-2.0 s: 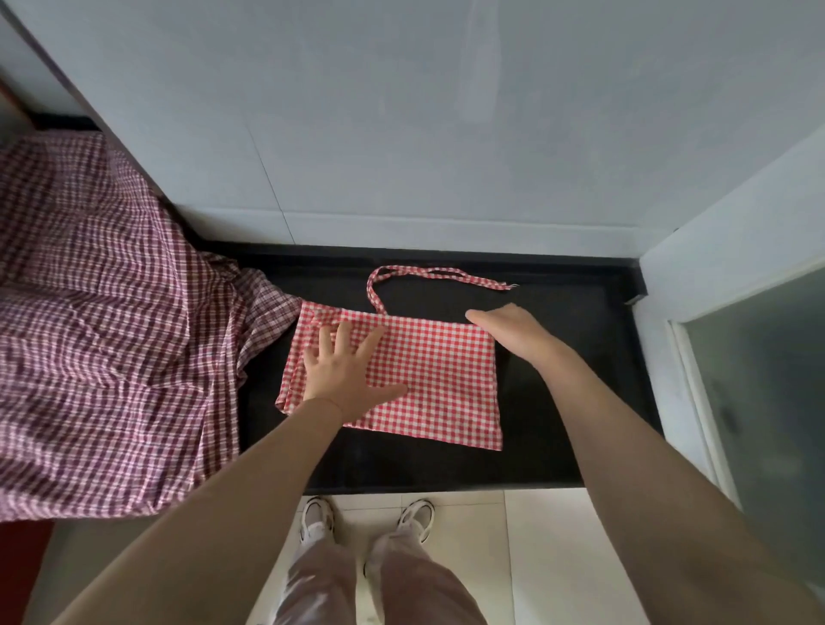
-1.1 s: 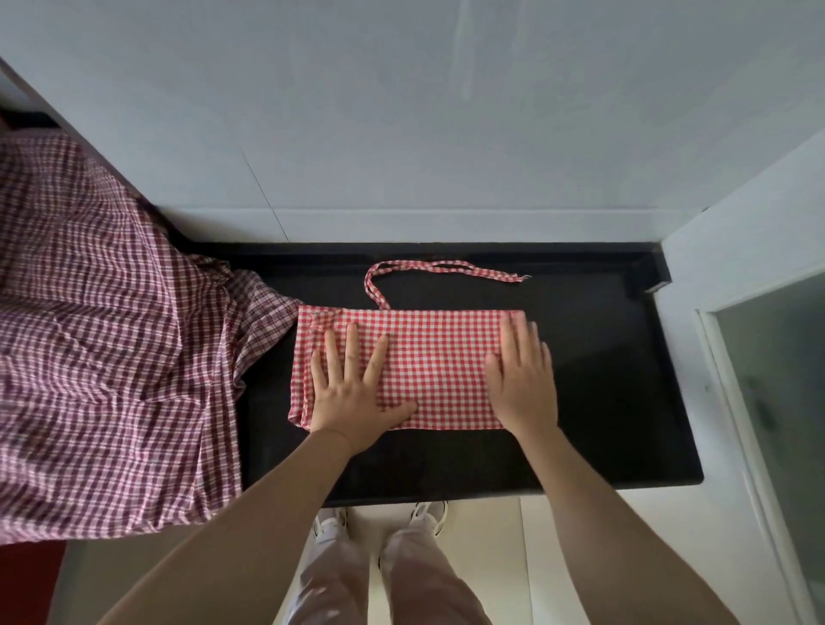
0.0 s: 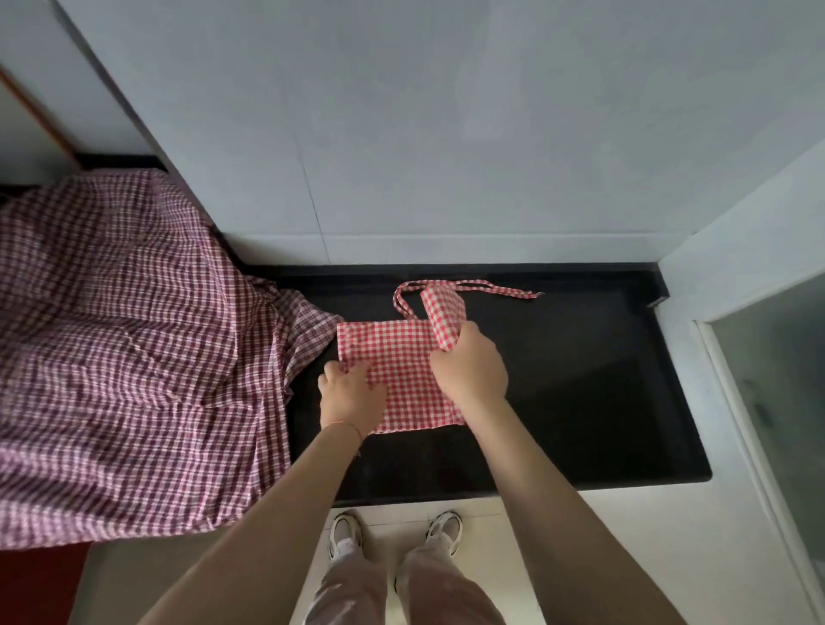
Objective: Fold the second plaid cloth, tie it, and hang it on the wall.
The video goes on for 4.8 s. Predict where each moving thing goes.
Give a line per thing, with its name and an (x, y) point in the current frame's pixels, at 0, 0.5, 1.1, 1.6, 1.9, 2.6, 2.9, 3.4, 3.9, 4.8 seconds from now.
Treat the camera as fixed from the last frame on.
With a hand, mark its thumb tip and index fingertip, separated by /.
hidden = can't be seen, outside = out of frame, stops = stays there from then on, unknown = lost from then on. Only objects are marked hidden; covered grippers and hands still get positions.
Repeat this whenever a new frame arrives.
red and white gingham cloth with ties: (406, 370) (397, 370) (399, 383) (392, 366) (374, 367) (379, 380) (387, 376) (410, 373) (424, 382) (394, 276)
left hand: (377, 380)/(370, 360) (363, 374)/(348, 379) (390, 423)/(383, 358) (400, 391)/(401, 388) (371, 332)/(362, 350) (356, 366)/(353, 393) (390, 373)/(380, 380) (411, 360)/(401, 361) (420, 369)/(416, 366) (388, 264)/(379, 264)
right hand: (439, 346)/(458, 329) (369, 380)/(376, 383) (413, 374)/(435, 374) (413, 374)/(423, 354) (386, 391)/(395, 367) (389, 396)/(393, 391) (379, 411)/(395, 385) (404, 389)/(418, 373) (404, 395)/(432, 370) (493, 320)/(496, 327)

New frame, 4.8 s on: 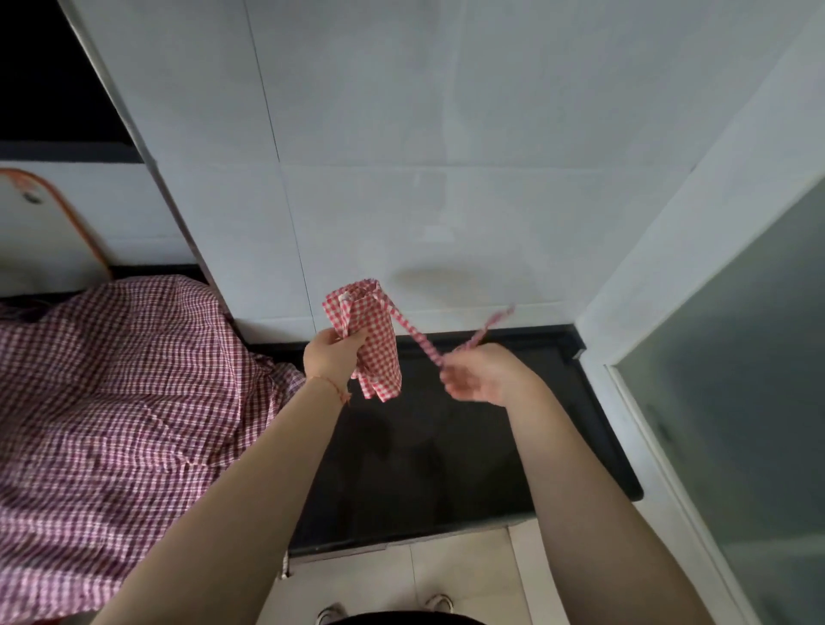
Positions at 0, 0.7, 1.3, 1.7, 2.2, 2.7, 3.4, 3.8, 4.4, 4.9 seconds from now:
red and white gingham cloth with ties: (369, 338) (390, 304) (379, 275) (391, 283) (424, 246) (377, 269) (403, 258) (425, 280) (421, 326) (412, 388)
left hand: (364, 330)/(358, 331) (380, 295)/(372, 297) (361, 281)/(369, 285) (357, 275)/(368, 276) (395, 252)/(406, 252) (372, 288)/(378, 273) (387, 276)/(393, 272) (396, 286)/(406, 289) (396, 325)/(402, 324) (401, 363)/(402, 386)
right hand: (440, 363)/(443, 369) (429, 289)/(427, 277) (408, 326)/(404, 352) (477, 308)/(460, 298) (421, 286)/(407, 300) (403, 285)/(414, 306) (397, 330)/(403, 309) (460, 333)/(475, 337) (441, 288)/(442, 290) (406, 383)/(411, 379)

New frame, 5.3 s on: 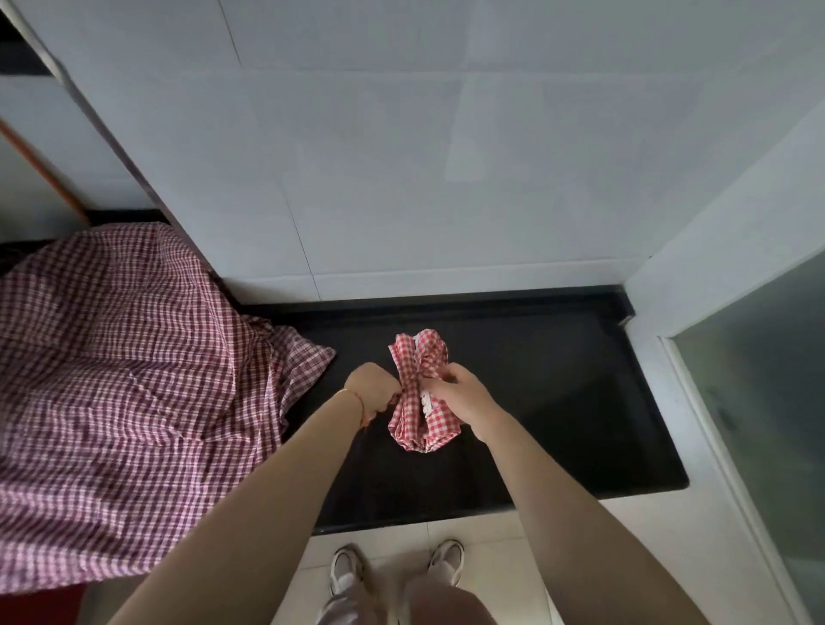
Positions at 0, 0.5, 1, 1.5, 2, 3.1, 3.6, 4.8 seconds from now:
red and white gingham cloth with ties: (421, 390) (418, 398) (419, 414) (422, 416) (424, 422) (431, 400) (423, 400) (410, 402)
left hand: (395, 388)/(396, 395) (424, 391)/(423, 389) (452, 386)/(461, 387) (428, 408)/(438, 399) (442, 401)/(446, 397) (471, 406)/(472, 407) (448, 402)/(446, 404) (398, 393)/(392, 400)
right hand: (418, 378)/(427, 371) (395, 419)/(430, 384) (429, 402)/(435, 405) (440, 378)/(420, 402) (451, 425)/(446, 424) (453, 413)/(446, 415) (457, 411)/(454, 417) (405, 396)/(405, 393)

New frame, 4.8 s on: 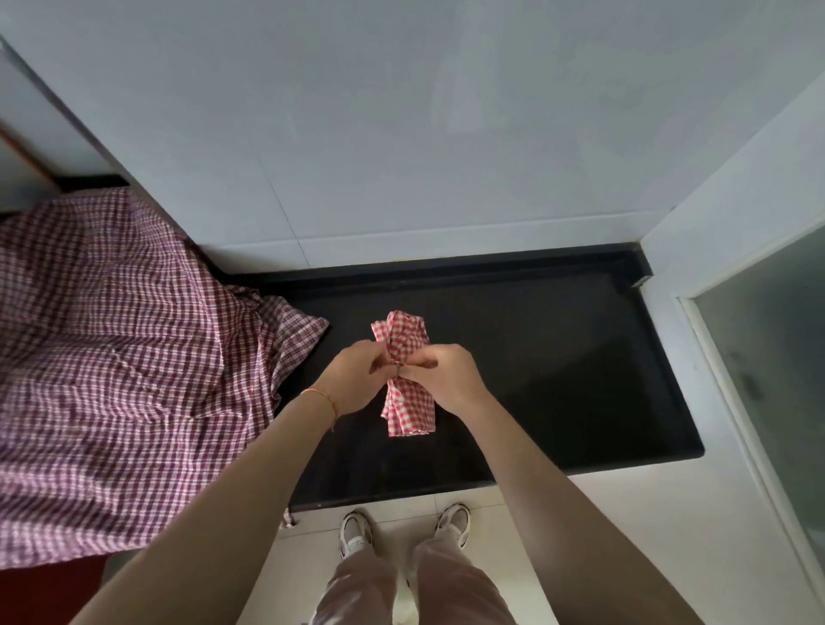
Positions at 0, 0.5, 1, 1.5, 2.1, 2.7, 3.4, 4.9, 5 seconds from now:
red and white gingham cloth with ties: (406, 374) (389, 376) (383, 379) (377, 383) (378, 380) (386, 390) (385, 391) stops
left hand: (394, 365)/(387, 372) (386, 362)/(386, 376) (384, 358)/(381, 369) (366, 366)/(366, 378) (338, 371)/(340, 377) (368, 380)/(360, 388) (352, 391)/(347, 400) (375, 377)/(380, 376) (370, 376)/(375, 377)
right hand: (400, 368)/(401, 364) (386, 378)/(388, 377) (380, 376)/(385, 371) (379, 376)/(381, 375) (400, 375)/(405, 378) (394, 383)/(399, 360) (403, 375)/(407, 370) (385, 380)/(384, 376) (395, 382)/(395, 381)

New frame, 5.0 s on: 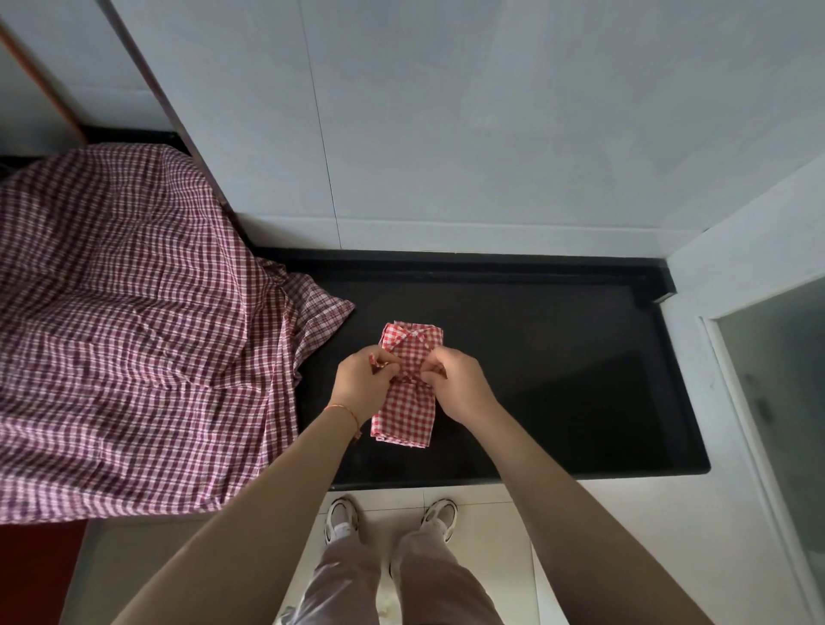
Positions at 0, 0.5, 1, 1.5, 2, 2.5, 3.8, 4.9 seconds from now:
red and white gingham cloth with ties: (407, 385) (412, 387) (414, 384) (414, 384) (415, 383) (418, 382) (414, 386) (513, 101)
left hand: (396, 364)/(402, 365) (412, 381)/(414, 369) (414, 375)/(418, 365) (411, 359)/(414, 362) (405, 371)/(402, 365) (395, 369)/(401, 374) (405, 374)/(399, 372) outside
right hand: (421, 372)/(421, 372) (416, 368)/(413, 370) (423, 362)/(416, 368) (415, 362)/(415, 370) (415, 368)/(410, 361) (410, 374)/(410, 355) (431, 365)/(428, 368) outside

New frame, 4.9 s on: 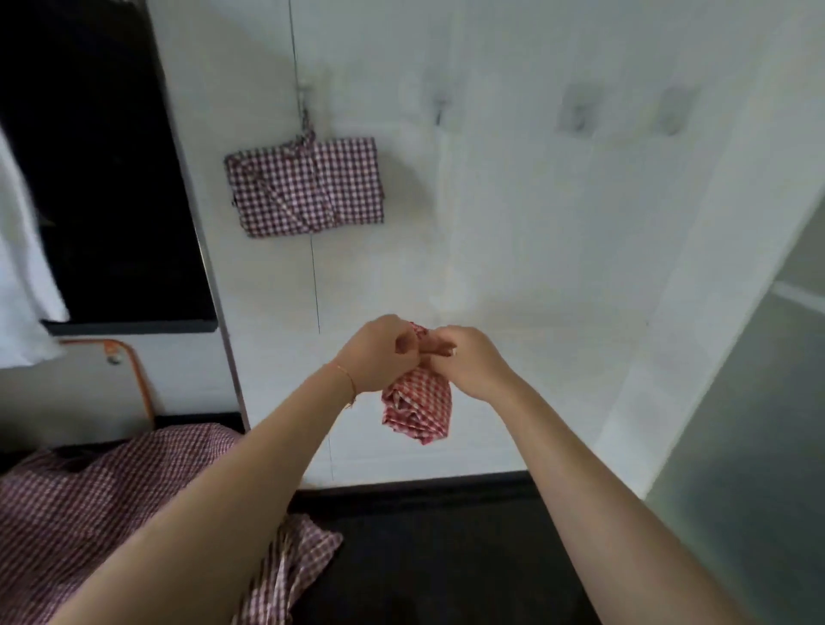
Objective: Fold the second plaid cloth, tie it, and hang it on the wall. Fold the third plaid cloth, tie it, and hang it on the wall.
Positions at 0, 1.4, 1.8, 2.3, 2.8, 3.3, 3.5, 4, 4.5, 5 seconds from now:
red and white gingham cloth with ties: (418, 390) (438, 168) (445, 174) (433, 157) (438, 173) (436, 177) (449, 184) hidden hidden hidden
large maroon plaid cloth: (122, 528) (122, 528) (122, 528) (122, 528) (122, 528) (122, 528) (122, 528) (99, 574) (80, 561) (285, 557)
left hand: (412, 353)/(405, 358) (419, 166)/(403, 135) (415, 173)/(404, 149) (410, 132)/(375, 140) (401, 174)/(413, 123) (414, 198)/(402, 192) (387, 351)/(378, 359) (201, 604)/(188, 572) (224, 556)/(221, 543) (309, 529)/(302, 504)
right hand: (424, 360)/(418, 357) (439, 115)/(433, 121) (442, 122)/(440, 120) (445, 116)/(456, 105) (452, 177)/(464, 128) (482, 186)/(484, 160) (404, 308)/(405, 314) (268, 572)/(279, 588) (268, 538)/(265, 541) (475, 502)/(487, 502)

